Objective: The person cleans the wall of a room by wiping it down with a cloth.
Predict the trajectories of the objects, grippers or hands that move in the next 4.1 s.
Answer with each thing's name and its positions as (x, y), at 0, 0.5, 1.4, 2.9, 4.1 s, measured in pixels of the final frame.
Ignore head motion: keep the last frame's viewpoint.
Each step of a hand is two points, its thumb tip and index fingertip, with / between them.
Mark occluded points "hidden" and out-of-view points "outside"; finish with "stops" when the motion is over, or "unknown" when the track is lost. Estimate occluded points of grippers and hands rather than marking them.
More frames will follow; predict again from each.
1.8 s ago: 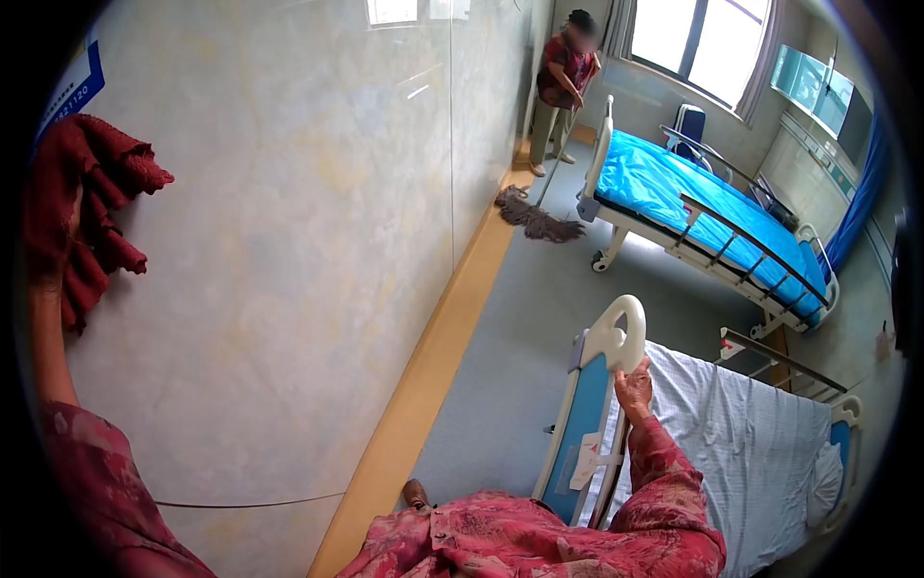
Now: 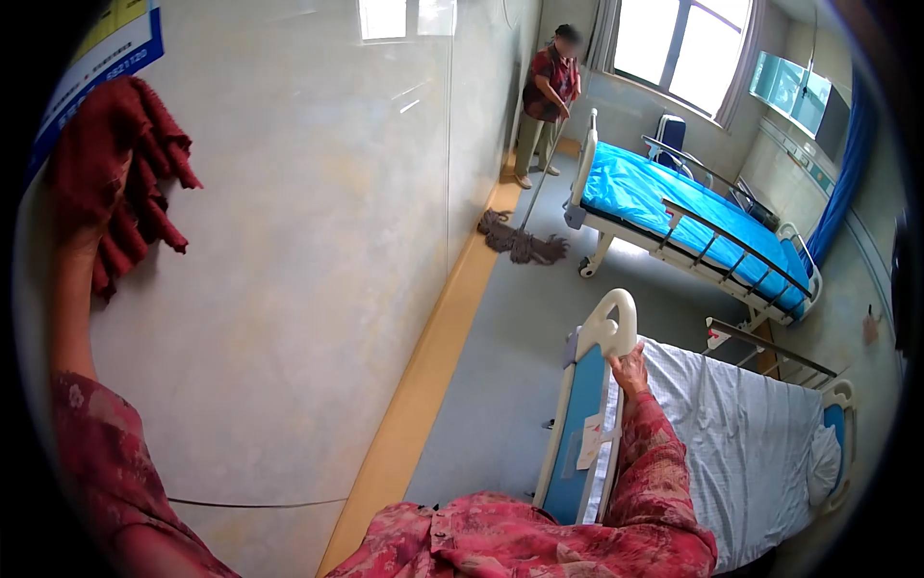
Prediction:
dark red cloth: (123, 173) (141, 152) (100, 370) (81, 420) hidden
left hand: (114, 148)/(107, 114) (148, 135)/(142, 105) (103, 353)/(88, 317) (89, 405)/(55, 358) unknown
right hand: (612, 356)/(637, 341) (611, 406)/(643, 376) (614, 424)/(636, 401) (620, 414)/(636, 393) (616, 426)/(635, 406)

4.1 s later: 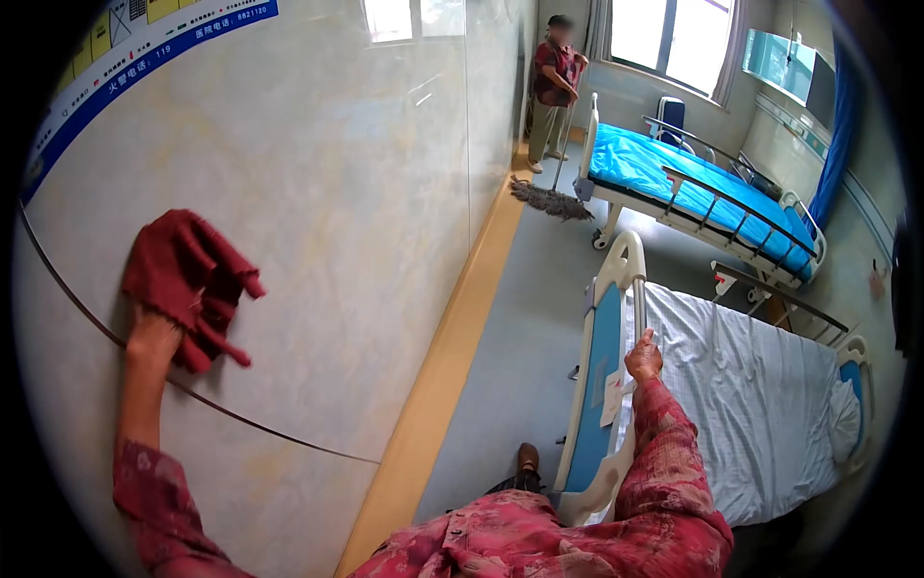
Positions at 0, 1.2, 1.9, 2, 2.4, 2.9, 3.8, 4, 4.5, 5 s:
dark red cloth: hidden (278, 221) (127, 209) (150, 175) (224, 117) (221, 148) (201, 253) stops

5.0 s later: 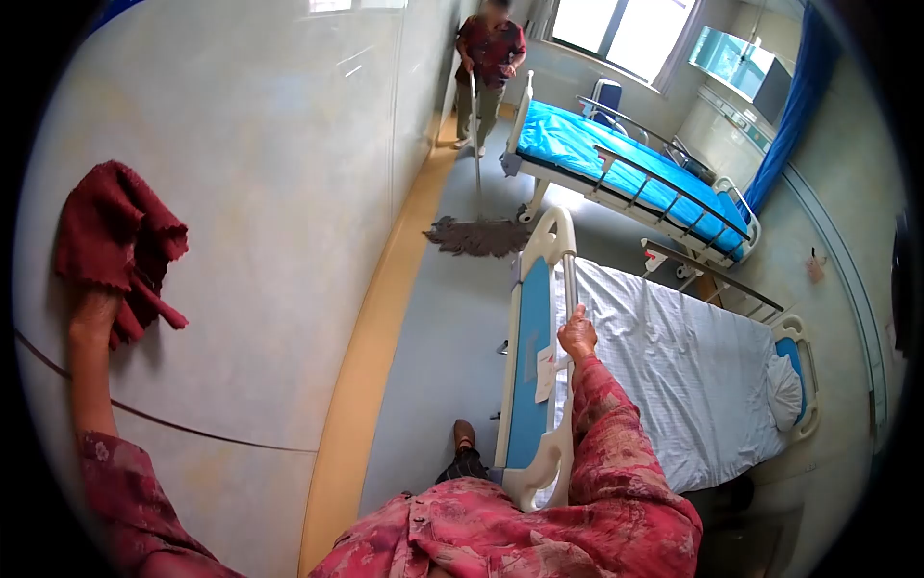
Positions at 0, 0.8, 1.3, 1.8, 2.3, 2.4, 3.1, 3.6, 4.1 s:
dark red cloth: (120, 246) (124, 241) (121, 228) (152, 262) (140, 198) (167, 254) (162, 214) (165, 219) (161, 190)
left hand: (122, 225)/(107, 204) (128, 228)/(111, 211) (124, 240)/(122, 213) (171, 378)/(162, 351) unknown
right hand: (566, 323)/(580, 306) (568, 322)/(581, 307) (453, 295)/(452, 268) (142, 317)/(131, 274) (163, 296)/(143, 273) (175, 310)/(156, 286) (167, 282)/(152, 264) (173, 299)/(158, 272) (163, 264)/(147, 222)

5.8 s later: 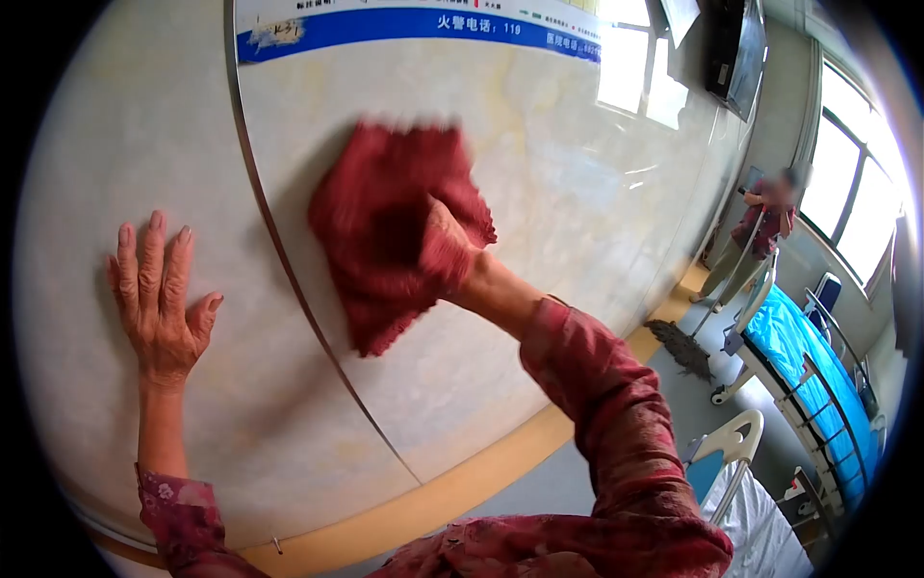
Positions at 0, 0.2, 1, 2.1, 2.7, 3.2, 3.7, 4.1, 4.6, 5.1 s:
dark red cloth: (397, 224) (476, 155) (411, 210) (442, 189) (444, 166) (461, 212) (454, 258) (449, 245) (400, 267) (331, 194)
left hand: (211, 290)/(180, 224) (211, 291)/(178, 224) (222, 310)/(201, 246) (225, 302)/(196, 238) (226, 299)/(197, 236) unknown
right hand: (387, 243)/(376, 187) (471, 164)/(461, 136) (387, 210)/(378, 180) (441, 171)/(429, 153) (435, 188)/(425, 156) (445, 244)/(439, 197) (436, 271)/(428, 226) (430, 274)/(421, 234) (386, 257)/(370, 204) (348, 194)/(349, 143)

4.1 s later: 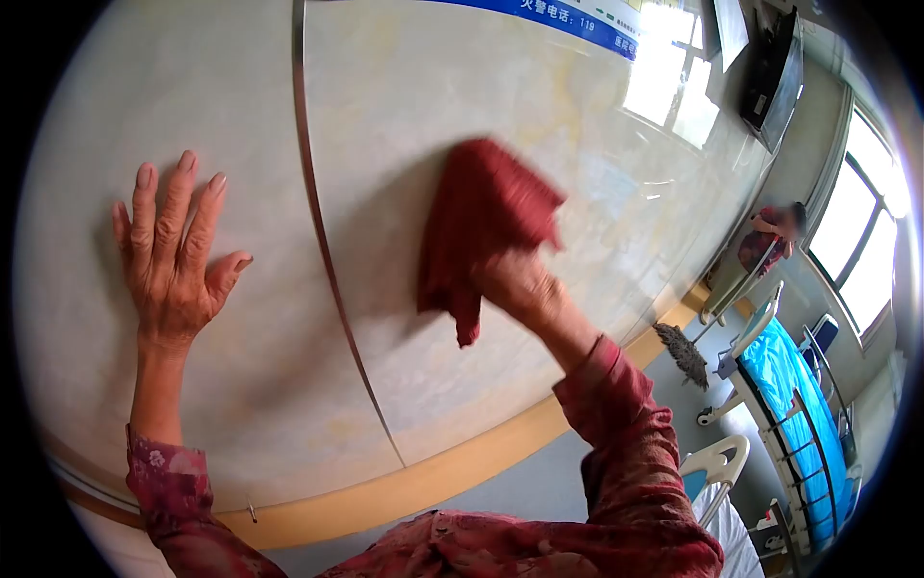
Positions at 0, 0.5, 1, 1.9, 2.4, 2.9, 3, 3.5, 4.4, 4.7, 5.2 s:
dark red cloth: (485, 228) (434, 244) (379, 156) (518, 117) (486, 189) (477, 200) (495, 167) (512, 116) (409, 182) (640, 156) (663, 170)
right hand: (461, 255)/(458, 213) (420, 232)/(412, 174) (398, 158)/(406, 104) (524, 116)/(542, 93) (470, 190)/(464, 125) (462, 180)/(458, 126) (467, 163)/(464, 117) (471, 139)/(480, 82) (433, 193)/(442, 154) (613, 125)/(630, 101) (665, 144)/(682, 137)

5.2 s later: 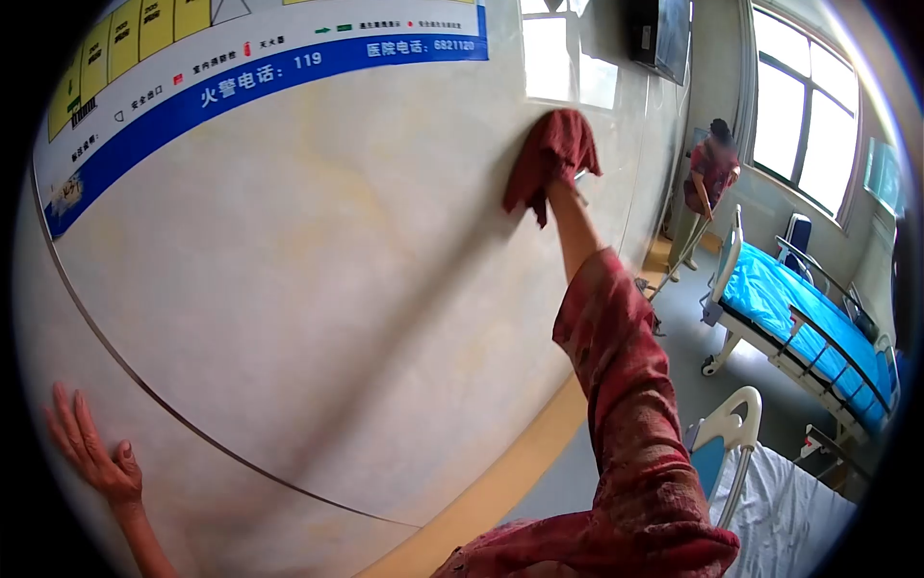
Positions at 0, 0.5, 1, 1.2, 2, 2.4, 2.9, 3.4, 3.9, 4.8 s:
dark red cloth: (552, 159) (423, 317) (411, 190) (249, 266) (276, 330) (343, 260) (339, 294) (333, 318) (327, 342) (297, 220)
left hand: (113, 440)/(71, 388) (106, 436)/(68, 389) (117, 436)/(70, 386) (116, 433)/(69, 380) (135, 450)/(89, 393) (134, 451)/(88, 393) (130, 445)/(84, 387) (129, 439)/(83, 382) (132, 440)/(85, 381) (130, 433)/(84, 376)
right hand: (543, 129)/(561, 113) (412, 317)/(391, 279) (367, 244)/(363, 205) (242, 306)/(224, 263) (258, 349)/(240, 312) (296, 285)/(293, 213) (314, 325)/(302, 261) unknown

